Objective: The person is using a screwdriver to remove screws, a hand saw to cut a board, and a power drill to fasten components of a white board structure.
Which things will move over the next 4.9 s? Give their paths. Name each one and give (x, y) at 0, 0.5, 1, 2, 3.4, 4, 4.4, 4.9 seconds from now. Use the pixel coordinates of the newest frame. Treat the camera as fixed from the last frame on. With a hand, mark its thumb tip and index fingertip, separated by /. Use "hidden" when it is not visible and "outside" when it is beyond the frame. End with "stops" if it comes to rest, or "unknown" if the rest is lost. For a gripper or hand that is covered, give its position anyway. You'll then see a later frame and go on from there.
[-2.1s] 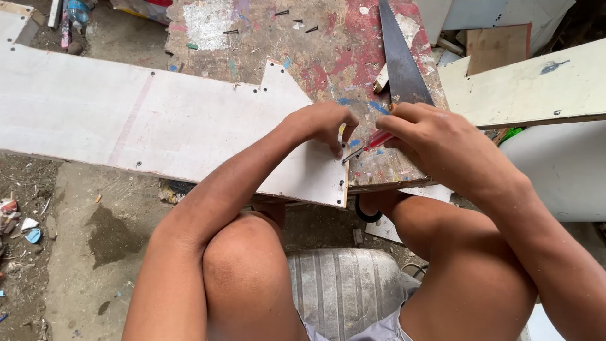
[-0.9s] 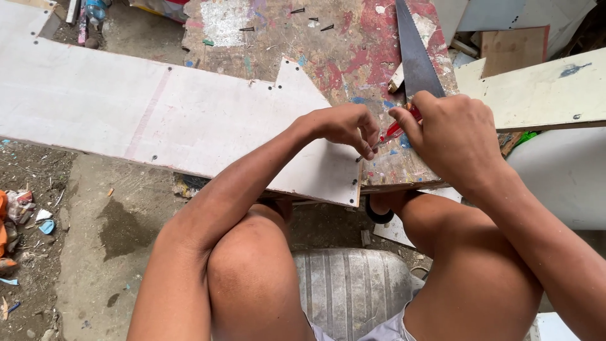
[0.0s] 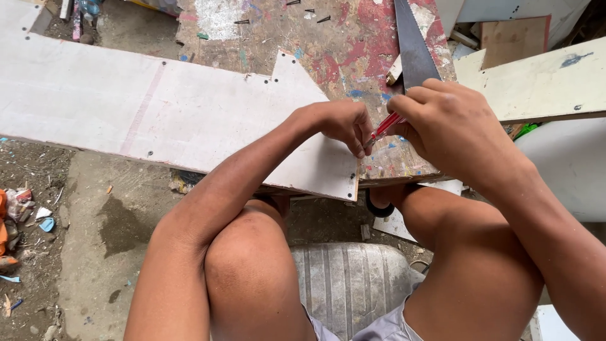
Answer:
red-handled screwdriver: (386, 125) (386, 128) (387, 141) (371, 148) (387, 140) (375, 150) (384, 148) (372, 150)
left hand: (360, 159)/(369, 155) (352, 155)/(366, 154) (356, 158)/(365, 154) (348, 135)/(363, 152) (357, 146)/(365, 151) (353, 144)/(365, 150) stops
right hand: (393, 119)/(410, 121) (391, 137)/(400, 122) (384, 129)/(414, 132) (402, 133)/(385, 144) (384, 148)/(374, 134) (373, 150)/(382, 136) (385, 148)/(396, 150) (392, 147)/(393, 154)

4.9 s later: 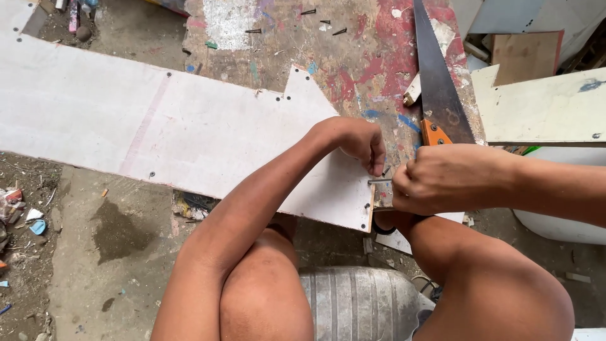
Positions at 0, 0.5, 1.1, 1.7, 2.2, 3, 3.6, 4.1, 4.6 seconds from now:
red-handled screwdriver: (390, 181) (394, 180) (395, 184) (393, 183) (383, 184) (403, 182) (380, 187) (386, 183) (396, 181)
right hand: (413, 180)/(413, 187) (398, 175)/(408, 189) (432, 182)/(418, 183) (435, 181)/(424, 184) (403, 191)/(401, 190) (404, 185)/(407, 189) (412, 185)/(404, 199) (405, 186)/(389, 176) (398, 179)/(400, 188)

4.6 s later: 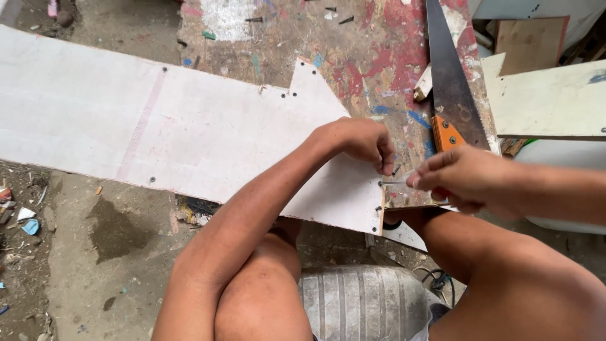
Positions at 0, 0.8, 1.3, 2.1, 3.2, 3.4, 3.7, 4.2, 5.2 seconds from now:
red-handled screwdriver: (409, 183) (415, 181) (407, 195) (424, 186) (402, 186) (401, 184) (397, 181) (444, 187) (452, 216)
left hand: (377, 164)/(386, 174) (379, 166)/(386, 173) (376, 166)/(384, 175) (376, 163)/(387, 173) (377, 169)/(385, 176) (376, 166)/(384, 176) (373, 164)/(383, 176) (381, 176)/(384, 174) (388, 185)/(386, 180)
right hand: (411, 181)/(413, 189) (416, 184)/(415, 186) (427, 195)/(419, 199) (417, 181)/(429, 178) (426, 192)/(426, 201) (422, 193)/(431, 197) (420, 187)/(424, 192) (440, 200)/(447, 190) (449, 223)/(464, 223)

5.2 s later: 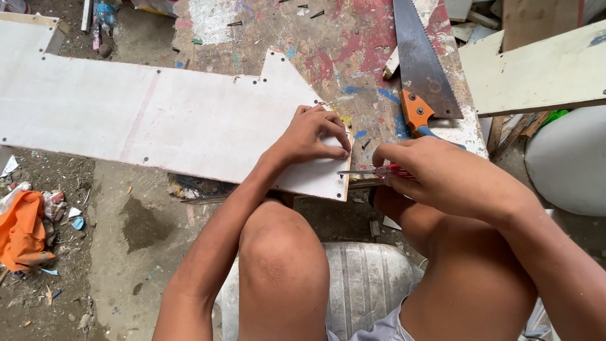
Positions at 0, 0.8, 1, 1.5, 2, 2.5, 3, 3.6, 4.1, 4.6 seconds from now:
red-handled screwdriver: (388, 171) (393, 175) (400, 168) (404, 148) (408, 166) (411, 165) (411, 159) (400, 133) (396, 137) (398, 140)
long white notched board: (174, 117) (173, 116) (175, 120) (188, 126) stops
left hand: (349, 157)/(347, 152) (351, 154)/(349, 152) (357, 143)/(353, 139) (372, 129)/(372, 128) (370, 137)/(370, 138) (370, 137)/(368, 137) (377, 164)/(383, 158) stops
right hand: (386, 178)/(399, 178) (392, 182)/(398, 183) (399, 178)/(410, 177) (415, 154)/(426, 155) (418, 168)/(429, 172) (413, 169)/(430, 175) (413, 165)/(423, 173) (411, 130)/(418, 124) (410, 137)/(409, 120) (395, 127)/(428, 133)

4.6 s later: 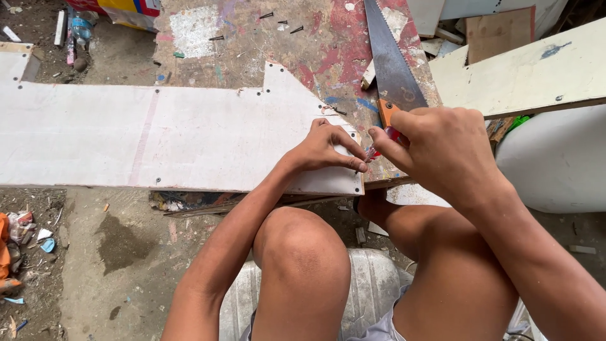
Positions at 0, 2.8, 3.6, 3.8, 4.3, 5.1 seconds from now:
red-handled screwdriver: (381, 144) (388, 148) (387, 141) (387, 141) (384, 138) (397, 136)
left hand: (366, 170)/(366, 164) (408, 288)/(401, 294) (399, 151)/(383, 144) (389, 158)/(376, 147) (383, 162)/(370, 164) (388, 157)/(385, 169)
right hand: (377, 132)/(407, 137) (391, 132)/(430, 154) (400, 140)/(391, 119) (403, 146)/(383, 119) (371, 143)/(391, 124) (379, 134)/(419, 152)

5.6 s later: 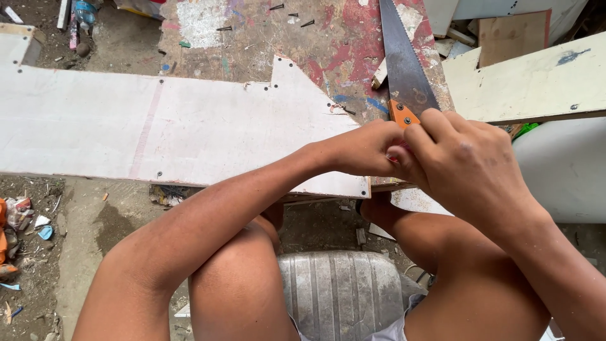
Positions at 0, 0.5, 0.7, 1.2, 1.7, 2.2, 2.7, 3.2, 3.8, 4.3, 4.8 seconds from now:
red-handled screwdriver: (398, 153) (406, 150) (416, 150) (401, 159) (392, 148) (392, 145) (402, 141) (399, 145) (400, 146) (397, 154) (402, 159)
left hand: (408, 172)/(397, 165) (416, 171)/(408, 167) (420, 180)/(394, 171) (417, 182)/(419, 187) (408, 172)/(392, 166) (406, 165)/(395, 159) (415, 158)/(420, 170) (402, 171)/(396, 175) (411, 172)/(392, 164) (404, 183)/(393, 173) (417, 185)/(397, 187)
right hand: (397, 142)/(427, 150) (426, 153)/(412, 146) (403, 147)/(440, 160) (404, 145)/(440, 161) (394, 148)/(417, 153) (399, 146)/(407, 140) (411, 156)/(405, 132) (388, 144)/(425, 162) (397, 143)/(430, 158) (408, 152)/(424, 159) (433, 163)/(409, 146)

